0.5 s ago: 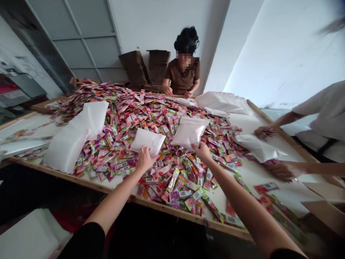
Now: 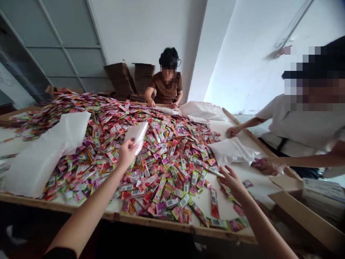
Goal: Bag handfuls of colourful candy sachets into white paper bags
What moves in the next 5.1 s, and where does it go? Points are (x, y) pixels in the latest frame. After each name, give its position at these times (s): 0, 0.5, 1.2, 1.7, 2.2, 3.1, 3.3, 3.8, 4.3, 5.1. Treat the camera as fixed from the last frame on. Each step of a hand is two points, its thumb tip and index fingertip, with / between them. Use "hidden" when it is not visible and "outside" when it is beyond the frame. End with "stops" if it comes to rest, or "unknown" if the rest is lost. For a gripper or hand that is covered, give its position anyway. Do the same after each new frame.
filled white padded bag: (137, 136) (234, 168) (229, 174) stops
handful of colourful candy sachets: hidden hidden hidden hidden hidden (155, 161) (160, 168) (161, 173) (169, 169) (159, 157)
left hand: (141, 145)/(139, 146) (159, 168)/(156, 162) (153, 169)/(153, 166) (143, 160)/(143, 159) (136, 158)/(135, 155) unknown
right hand: (219, 165)/(224, 162) (232, 170)/(256, 172) (182, 168)/(179, 161) (171, 170)/(169, 168) (174, 173)/(175, 171) (153, 166)/(152, 165) (158, 170)/(159, 169) (162, 176)/(163, 173) (168, 175)/(167, 170) (154, 164)/(155, 164)

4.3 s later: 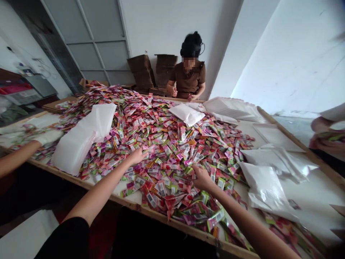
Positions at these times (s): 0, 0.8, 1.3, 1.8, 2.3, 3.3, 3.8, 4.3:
handful of colourful candy sachets: (191, 171) (181, 157) (179, 160) (170, 149) (163, 140) (168, 143) (199, 151) (195, 171)
left hand: (149, 152)/(146, 148) (148, 139)/(145, 139) (148, 144)/(147, 142) (150, 139)/(147, 138) (152, 145)/(149, 143) (137, 155)/(138, 149) (151, 155)/(149, 151) (151, 160)/(150, 156)
right hand: (190, 177)/(189, 172) (176, 164)/(176, 163) (176, 164)/(177, 161) (167, 158)/(166, 154) (161, 143)/(162, 139) (164, 148)/(165, 146) (193, 157)/(196, 157) (197, 175)/(193, 167)

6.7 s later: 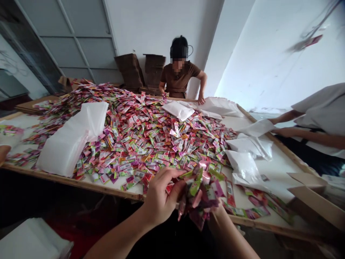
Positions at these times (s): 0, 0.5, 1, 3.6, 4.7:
handful of colourful candy sachets: (200, 193) (202, 202) (243, 216) (232, 198) (213, 209)
white padded bag with open flap: hidden hidden hidden (165, 171) (192, 174)
left hand: (182, 182)/(185, 176) (187, 174)/(186, 180) (162, 152)/(161, 153) (171, 181)/(174, 181) (209, 185)/(208, 191)

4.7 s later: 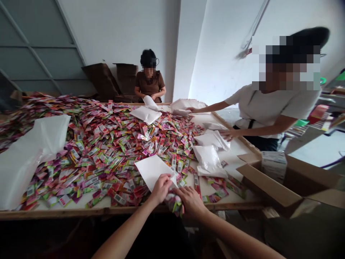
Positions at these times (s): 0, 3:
handful of colourful candy sachets: (176, 202) (184, 181)
white padded bag with open flap: (155, 173) (176, 157)
left hand: (170, 181)/(170, 187) (180, 177)/(183, 174)
right hand: (180, 208)/(174, 190) (185, 163)/(181, 169)

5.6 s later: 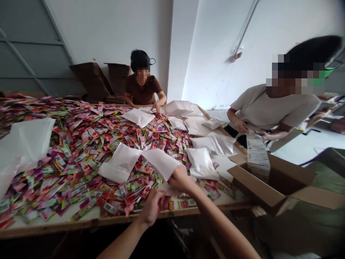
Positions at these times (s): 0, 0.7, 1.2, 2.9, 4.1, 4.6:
handful of colourful candy sachets: hidden (158, 166) (160, 172) hidden (168, 224) (167, 229)
white padded bag with open flap: (162, 167) (156, 166) (157, 171) (167, 186) (164, 206) (165, 207)
left hand: (166, 192)/(161, 202) (153, 177)/(147, 187) (158, 181)/(156, 193) (164, 200)/(158, 209) (142, 216)/(148, 199) (145, 226)/(154, 226)

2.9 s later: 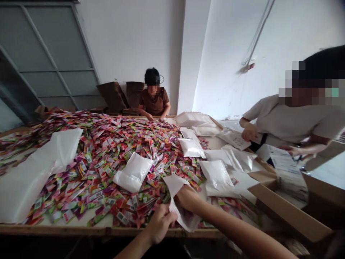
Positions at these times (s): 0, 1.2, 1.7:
white padded bag with open flap: (180, 199) (177, 221) (177, 223)
left hand: (177, 213)/(171, 223) (154, 229)/(160, 211) (157, 241)/(166, 243)
right hand: (176, 195)/(171, 195) outside outside

